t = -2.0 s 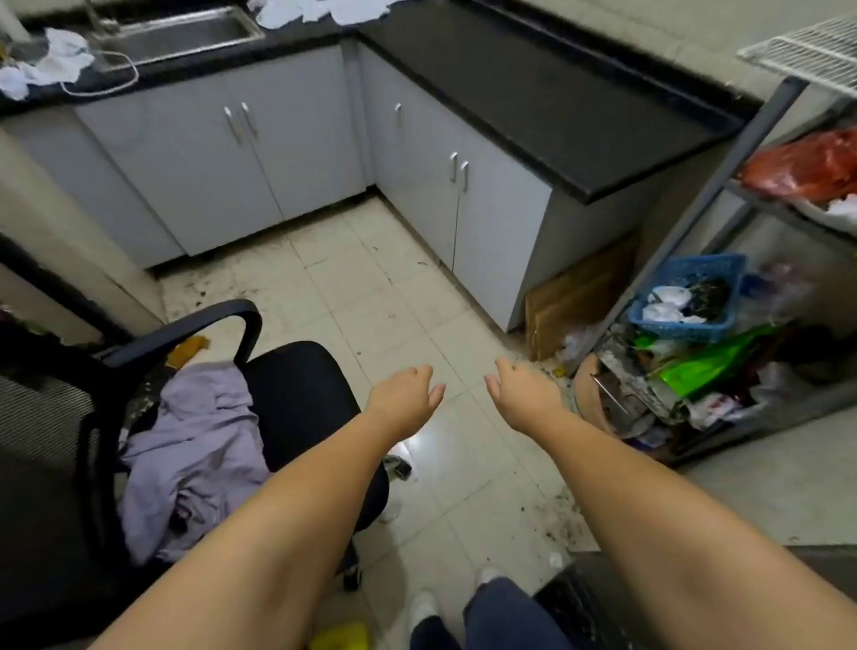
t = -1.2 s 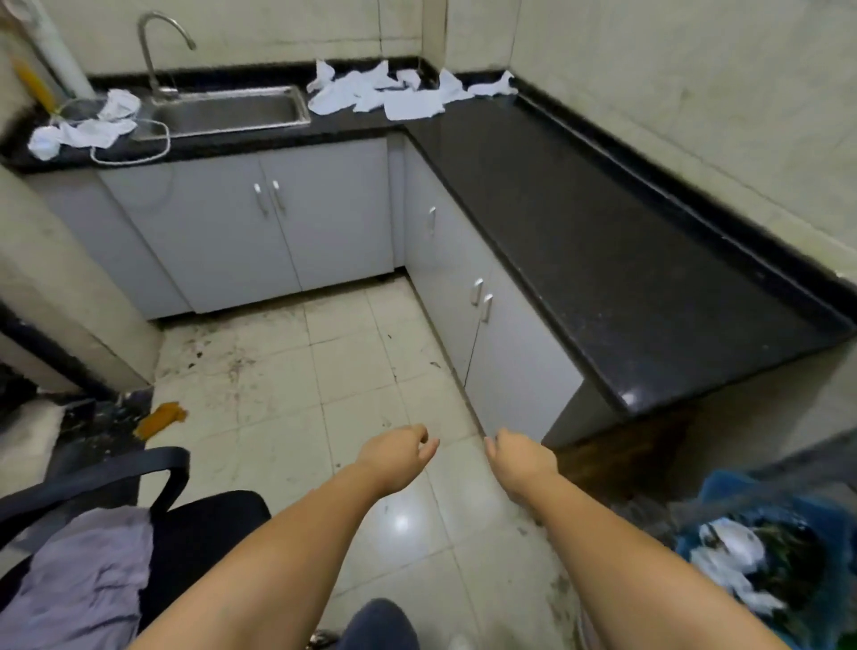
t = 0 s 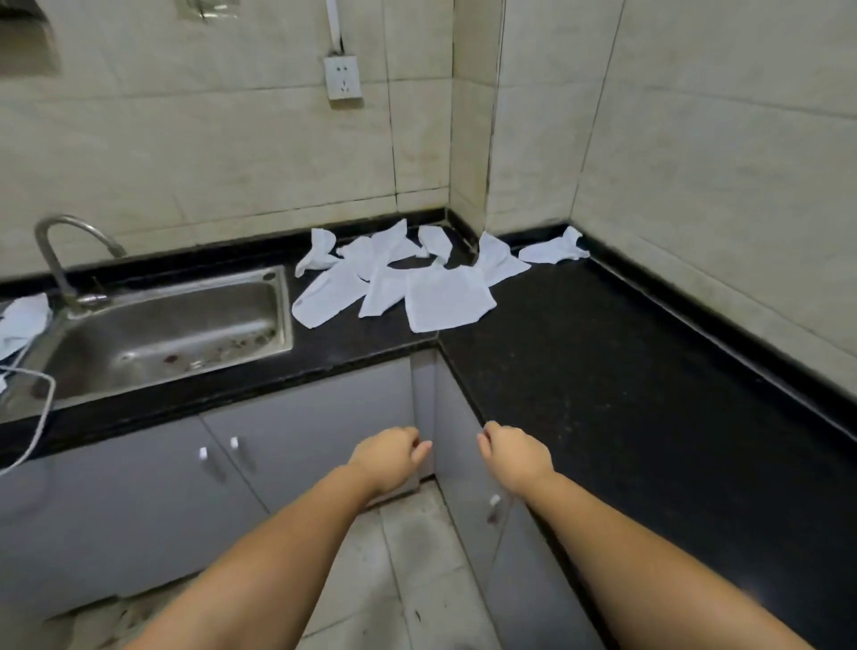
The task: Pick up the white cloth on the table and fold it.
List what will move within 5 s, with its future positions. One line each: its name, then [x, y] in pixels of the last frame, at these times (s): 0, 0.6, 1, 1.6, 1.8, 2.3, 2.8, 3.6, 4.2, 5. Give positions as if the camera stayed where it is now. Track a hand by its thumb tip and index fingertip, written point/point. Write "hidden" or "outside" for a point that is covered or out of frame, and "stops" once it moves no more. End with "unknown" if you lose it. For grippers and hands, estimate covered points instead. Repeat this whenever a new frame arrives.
white square cloth: [447, 298] [447, 298] [445, 291] [473, 278] [510, 275] [548, 285] [531, 349] [527, 346] [523, 310] [511, 326]
left hand: [428, 438]/[412, 451] [418, 322]/[424, 321] [423, 324]/[424, 323] [449, 257]/[453, 254] [482, 243]/[486, 240] [498, 274]/[505, 272] [499, 321]/[494, 325] [491, 337]/[478, 338] [491, 292]/[487, 292] [483, 340]/[486, 340]
right hand: [480, 429]/[489, 436] [486, 325]/[476, 328] [474, 318]/[475, 316] [507, 273]/[505, 268] [564, 260]/[559, 259] [597, 289]/[592, 292] [586, 356]/[587, 359] [517, 321]/[518, 317] [522, 280]/[522, 281] [520, 356]/[522, 352]

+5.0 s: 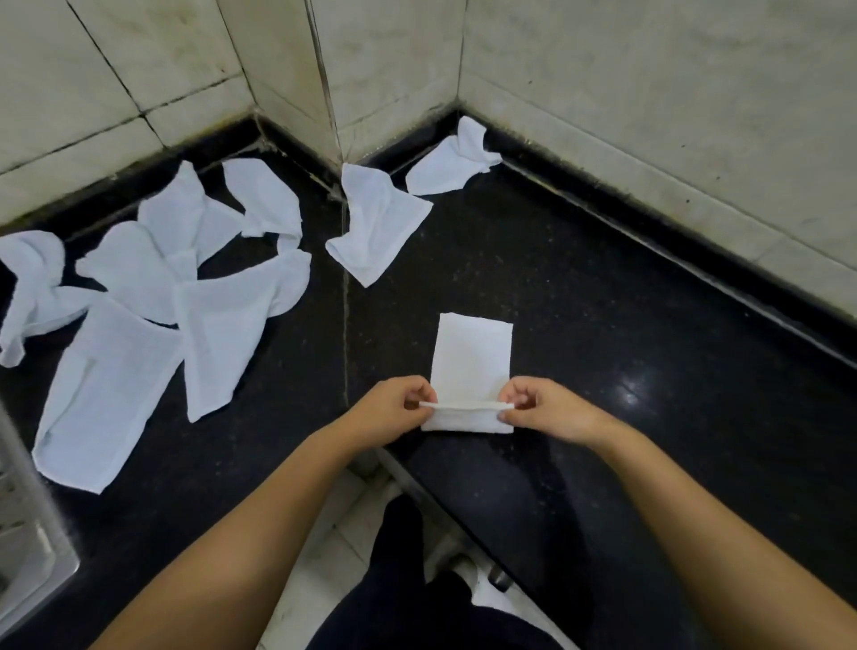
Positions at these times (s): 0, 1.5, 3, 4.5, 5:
white square cloth: [471, 378] [474, 343] outside hidden hidden
left hand: [432, 408]/[437, 408] [446, 334]/[420, 326] outside unknown
right hand: [498, 418]/[501, 414] [509, 343]/[522, 346] outside unknown

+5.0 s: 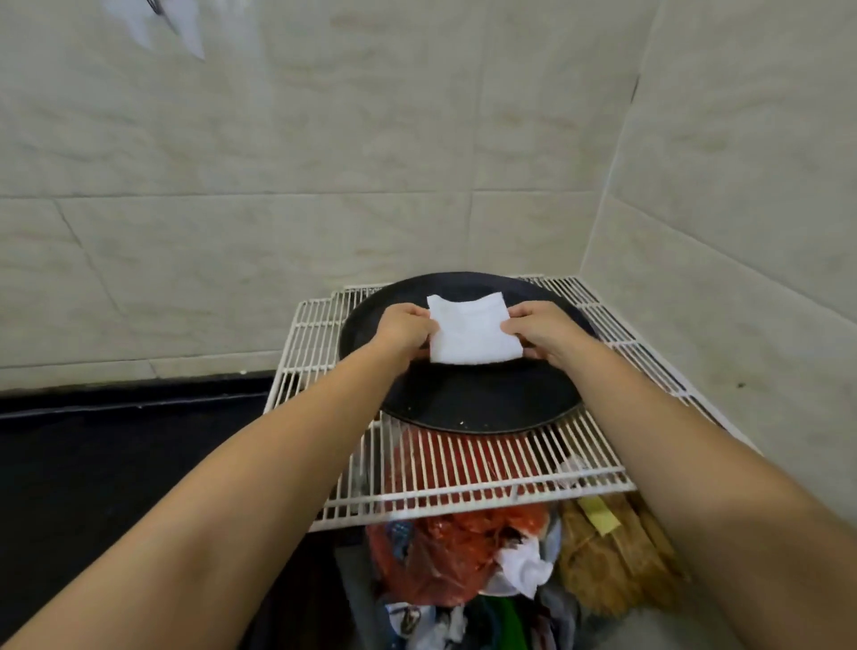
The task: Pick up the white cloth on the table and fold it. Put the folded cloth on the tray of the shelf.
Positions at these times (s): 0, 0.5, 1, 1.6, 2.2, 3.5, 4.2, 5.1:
white square cloth: [473, 330] [473, 342] [450, 361] hidden hidden hidden hidden hidden
left hand: [433, 332]/[436, 323] [430, 336]/[417, 317] [76, 395]/[73, 399] outside outside outside outside outside
right hand: [504, 328]/[496, 321] [501, 335]/[508, 337] [87, 414]/[95, 376] outside outside outside outside outside

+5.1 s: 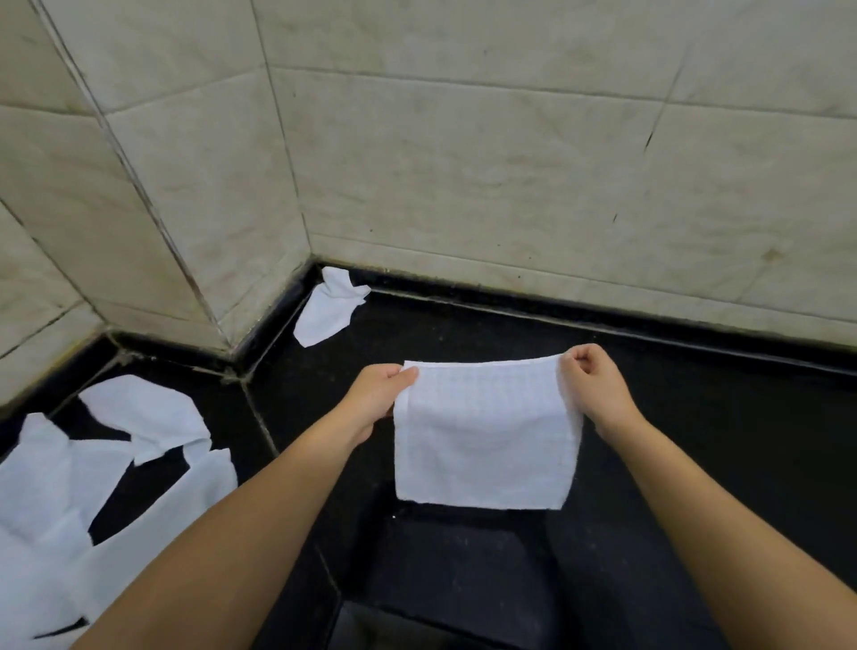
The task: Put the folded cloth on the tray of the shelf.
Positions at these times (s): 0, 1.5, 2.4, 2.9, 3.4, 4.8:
white square cloth: [486, 433] [463, 470] [514, 457] [527, 460] [515, 467] outside
left hand: [415, 371]/[418, 390] [406, 486]/[385, 490] [533, 478]/[535, 464] [508, 457]/[504, 441] [478, 435]/[469, 435] [629, 617]/[643, 608]
right hand: [566, 357]/[560, 361] [421, 425]/[412, 415] [540, 434]/[532, 435] [557, 428]/[547, 432] [541, 443]/[548, 456] outside

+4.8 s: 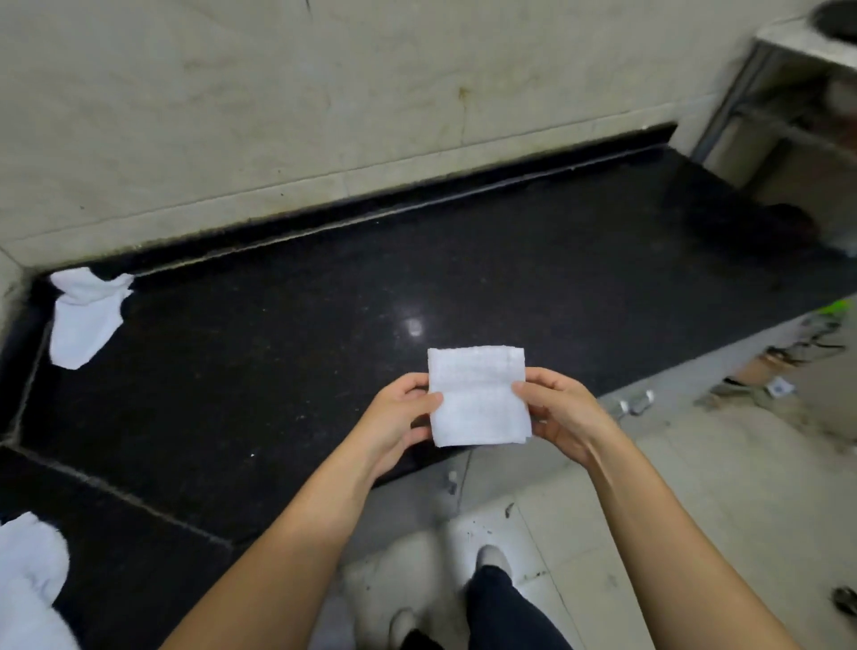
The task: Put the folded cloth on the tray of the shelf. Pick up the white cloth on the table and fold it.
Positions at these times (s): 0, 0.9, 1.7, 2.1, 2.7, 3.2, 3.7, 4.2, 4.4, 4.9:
white square cloth: [478, 395] outside outside outside outside outside hidden hidden hidden hidden
left hand: [441, 397]/[448, 386] outside outside outside outside outside [849, 288]/[828, 295] [639, 434]/[613, 446] [542, 438]/[521, 456] [284, 462]/[263, 474]
right hand: [513, 387]/[502, 379] outside outside outside outside outside [828, 262]/[792, 246] [625, 363]/[588, 354] [537, 380]/[501, 372] [311, 413]/[291, 399]

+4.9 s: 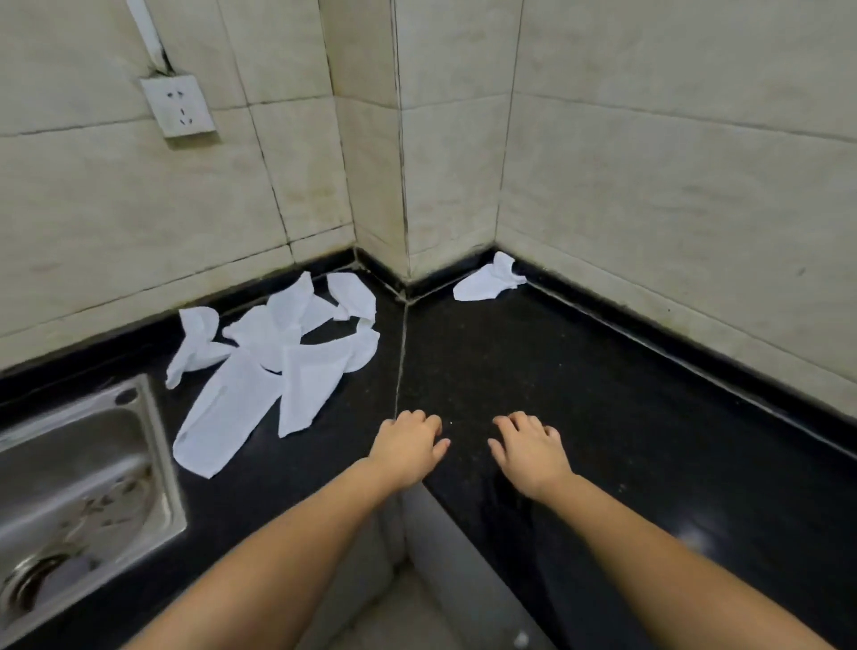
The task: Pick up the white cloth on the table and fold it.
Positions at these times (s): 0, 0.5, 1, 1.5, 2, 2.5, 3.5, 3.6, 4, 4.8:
white square cloth: [489, 279] [489, 279] [490, 285] [479, 304] [507, 370] [528, 394] [520, 411] [519, 414] [512, 412] [550, 422]
left hand: [447, 436]/[435, 429] [454, 329]/[455, 326] [462, 296]/[464, 297] [459, 275]/[465, 272] [474, 303]/[486, 309] [494, 318]/[498, 320] [462, 386]/[454, 388] [464, 389]/[449, 391] [466, 398]/[461, 398] [566, 427]/[573, 424]
right hand: [491, 436]/[494, 417] [490, 323]/[494, 319] [489, 298]/[487, 295] [493, 274]/[490, 275] [564, 350]/[552, 352] [602, 350]/[592, 350] [556, 382]/[542, 386] [513, 362]/[505, 362] [478, 361]/[473, 361] [584, 400]/[571, 401]

